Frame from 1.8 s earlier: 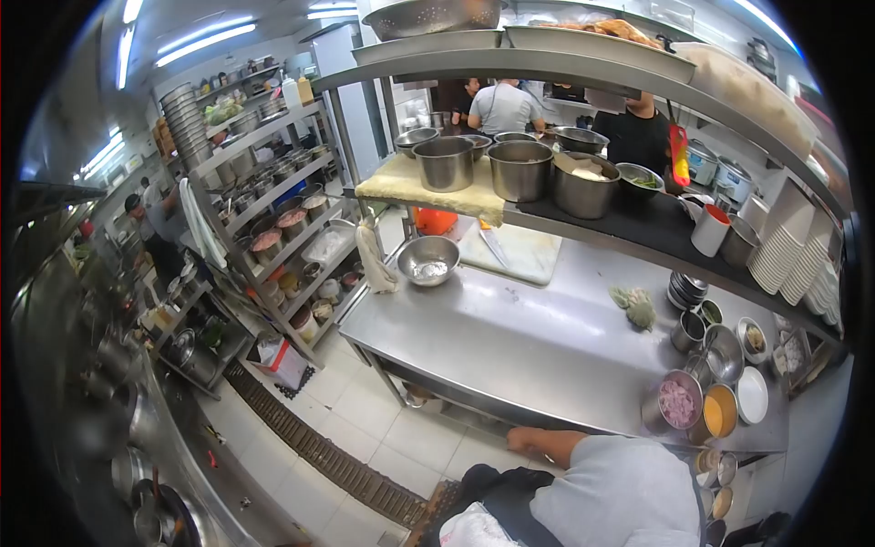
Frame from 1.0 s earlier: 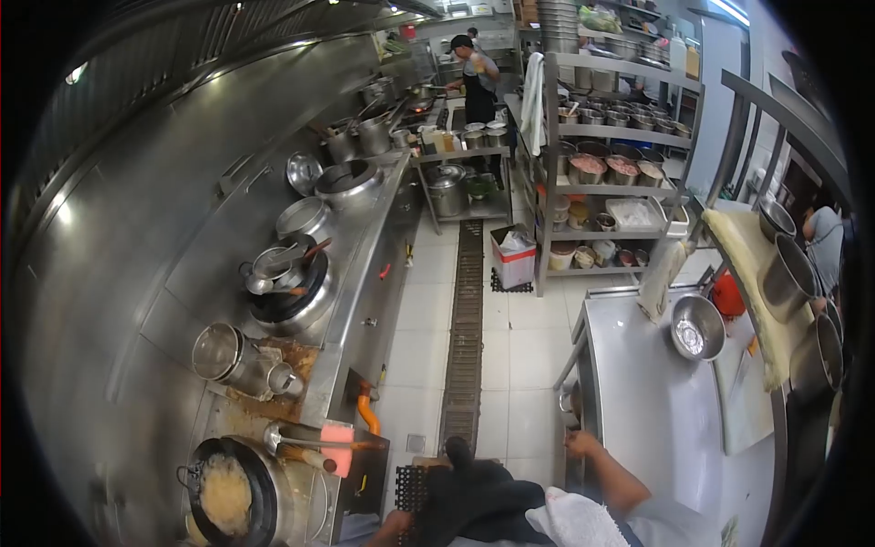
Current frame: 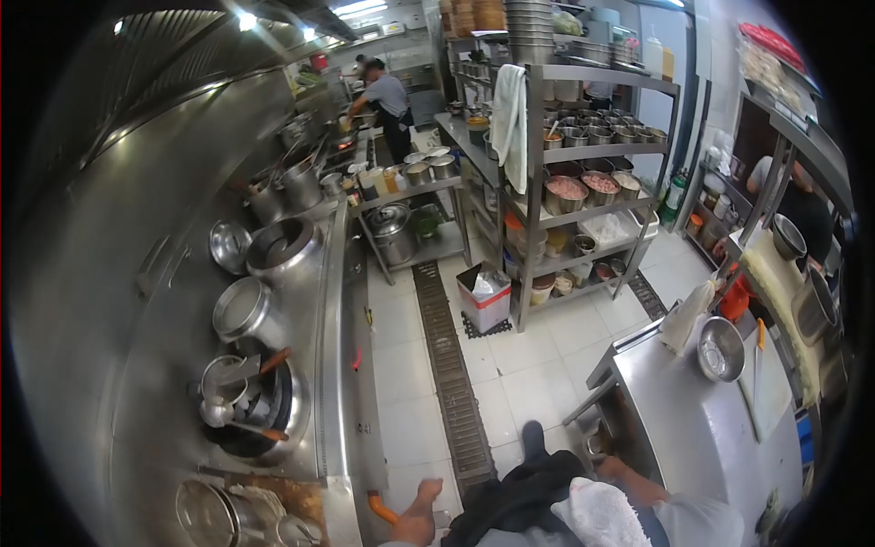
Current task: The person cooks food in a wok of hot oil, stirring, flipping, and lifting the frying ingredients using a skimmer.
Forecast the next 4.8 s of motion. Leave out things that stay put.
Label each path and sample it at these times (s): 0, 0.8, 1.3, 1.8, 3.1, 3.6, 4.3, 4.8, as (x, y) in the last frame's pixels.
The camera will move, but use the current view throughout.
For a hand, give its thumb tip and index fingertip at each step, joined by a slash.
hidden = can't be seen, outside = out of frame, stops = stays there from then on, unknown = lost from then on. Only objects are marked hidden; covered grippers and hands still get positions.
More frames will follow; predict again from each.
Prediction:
left hand: (443, 474)/(440, 484) (421, 404)/(420, 411) (406, 368)/(400, 372) (474, 181)/(468, 171) (465, 352)/(463, 354) (513, 374)/(516, 371) unknown
right hand: (593, 465)/(597, 469) (529, 345)/(528, 349) (561, 359)/(560, 363) (519, 350)/(519, 358) (493, 496)/(492, 501) (488, 527)/(487, 529) outside (513, 545)/(513, 543)

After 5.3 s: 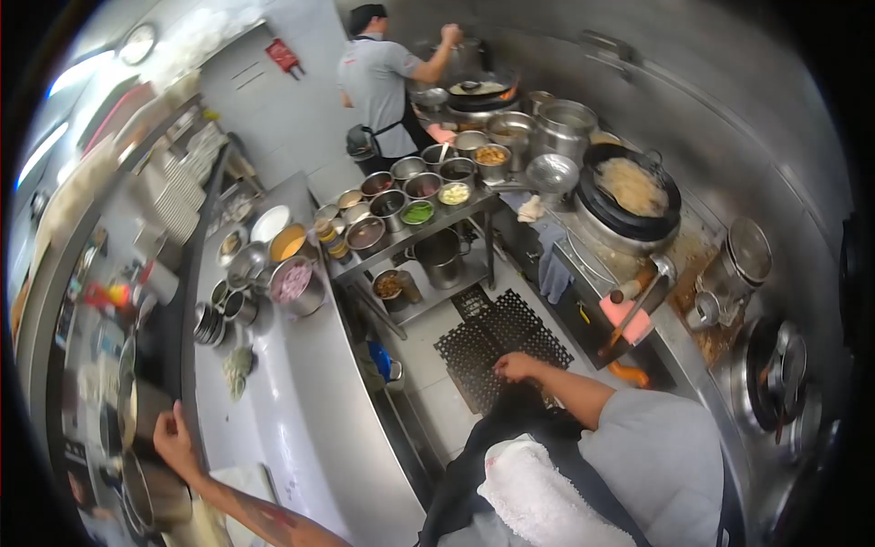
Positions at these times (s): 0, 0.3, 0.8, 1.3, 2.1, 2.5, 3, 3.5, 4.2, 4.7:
wire mesh skimmer: (746, 253) (746, 253) (748, 251) (683, 185) (628, 185) (656, 188) (678, 151) (652, 141) (639, 145) (640, 164)
golden fried food pieces: (632, 186) (632, 186) (632, 186) (632, 186) (614, 168) (626, 172) (618, 169) stops
left hand: (173, 401)/(176, 419) (288, 365)/(290, 360) (446, 370)/(443, 371) (468, 266)/(468, 274) (452, 280)/(452, 283) (453, 279)/(451, 284) (452, 277)/(451, 283) (463, 266)/(465, 270) (456, 272)/(458, 276) (446, 284)/(447, 288)
right hand: (498, 369)/(499, 368) (547, 300)/(548, 298) (730, 266)/(728, 272) (685, 201)/(684, 203) (635, 194)/(634, 196) (646, 199)/(644, 202) (650, 176)/(658, 177) (629, 176)/(636, 173) (644, 168)/(646, 168) (633, 190)/(634, 193)

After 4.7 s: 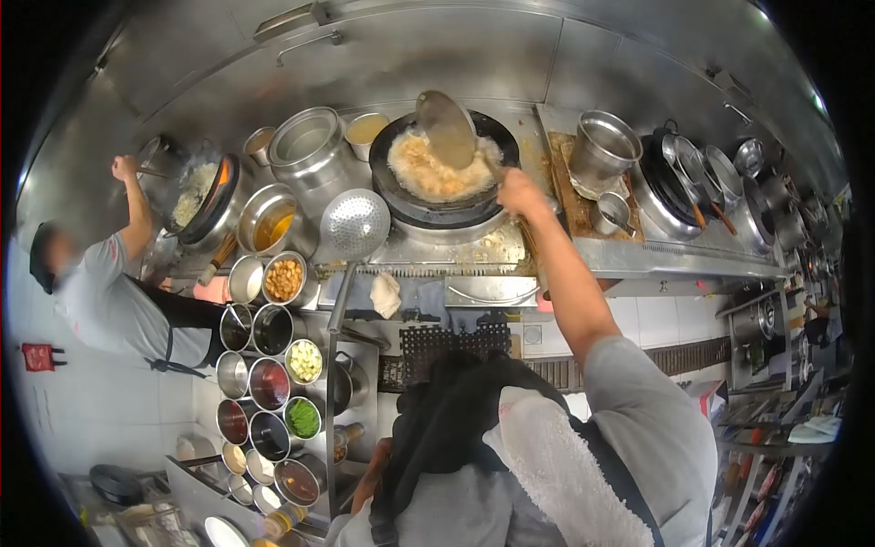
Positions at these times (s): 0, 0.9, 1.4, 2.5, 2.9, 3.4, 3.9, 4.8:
wire mesh skimmer: (448, 133) (464, 149) (487, 98) (462, 146) (509, 108) (473, 159) (475, 167) (506, 123)
golden fried food pieces: (437, 167) (436, 171) (455, 162) (452, 169) (451, 162) (435, 168) (438, 173) (452, 171)
left hand: (396, 431)/(397, 429) (381, 406)/(385, 406) (398, 426)/(399, 420) (427, 441)/(423, 437) (393, 415)/(397, 419) (425, 459)/(420, 456) (407, 432)/(408, 429) (403, 447)/(402, 441)
right hand: (503, 195)/(502, 193) (525, 203)/(521, 196) (550, 182)/(543, 171) (537, 203)/(524, 187) (557, 148)/(556, 149) (512, 188)/(506, 189) (527, 212)/(517, 210) (545, 171)/(543, 172)

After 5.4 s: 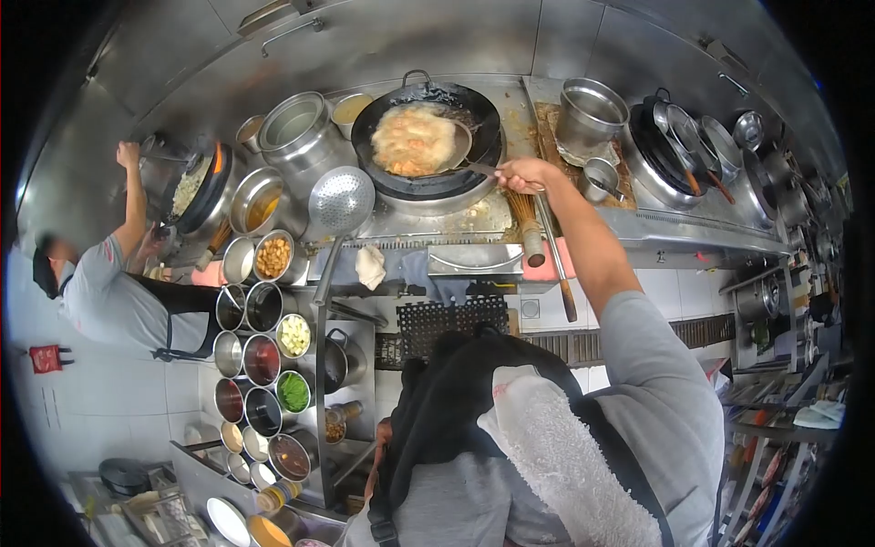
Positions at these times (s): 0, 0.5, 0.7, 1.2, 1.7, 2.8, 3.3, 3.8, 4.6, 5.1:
wire mesh skimmer: (446, 146) (470, 116) (468, 93) (456, 72) (429, 108) (610, 91) (608, 107) stops
golden fried food pieces: (414, 142) (431, 133) (424, 133) (418, 135) (420, 139) (427, 137) stops
left hand: (395, 416)/(395, 414) (392, 416)/(394, 415) (392, 415)/(394, 415) (395, 419)/(397, 421) (390, 407)/(396, 409) (442, 429)/(435, 429) (431, 438)/(430, 438) (389, 513)/(388, 513) (400, 541)/outside (407, 545)/outside
right hand: (499, 170)/(497, 175) (518, 163)/(515, 163) (521, 149)/(520, 154) (514, 157)/(511, 147) (512, 134)/(509, 135) (609, 131)/(601, 132) (497, 334)/(487, 319) (500, 303)/(495, 286) (463, 513)/(460, 516) outside

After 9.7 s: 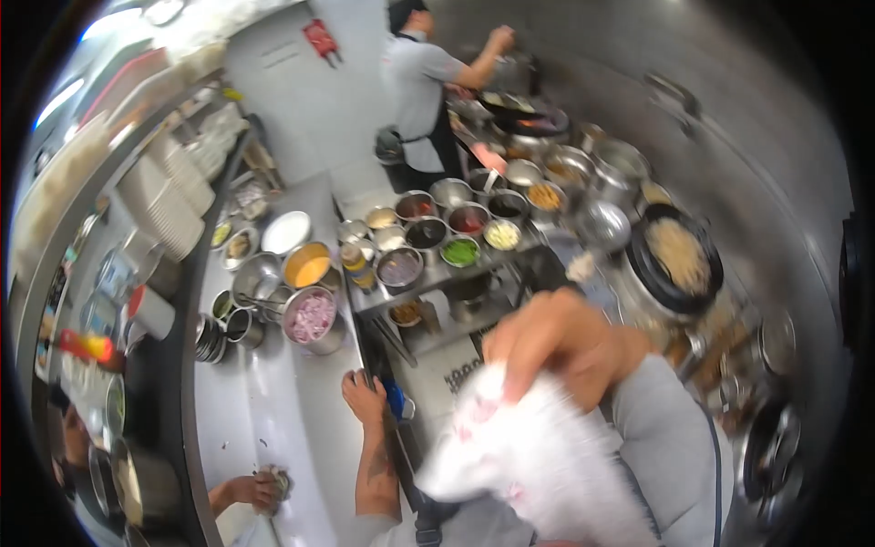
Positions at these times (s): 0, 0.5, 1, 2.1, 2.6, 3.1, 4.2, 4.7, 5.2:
wire mesh skimmer: (777, 345) (777, 345) (777, 345) (777, 345) (777, 345) (782, 328) (748, 273) (755, 233) (683, 201)
left hand: (374, 376)/(359, 369) (377, 376)/(363, 368) (373, 375)/(361, 367) (375, 374)/(361, 367) (405, 354)/(397, 351) (490, 384)/(487, 386) (537, 304)/(529, 306) (695, 278)/(697, 287) (641, 212)/(638, 209)
right hand: (531, 440)/(509, 421) (639, 525)/(614, 521) (680, 486)/(657, 527) (484, 411)/(486, 397) (596, 399)/(592, 392) (761, 368)/(756, 368) (727, 322)/(725, 328) (700, 291)/(708, 295) (690, 409)/(693, 408)

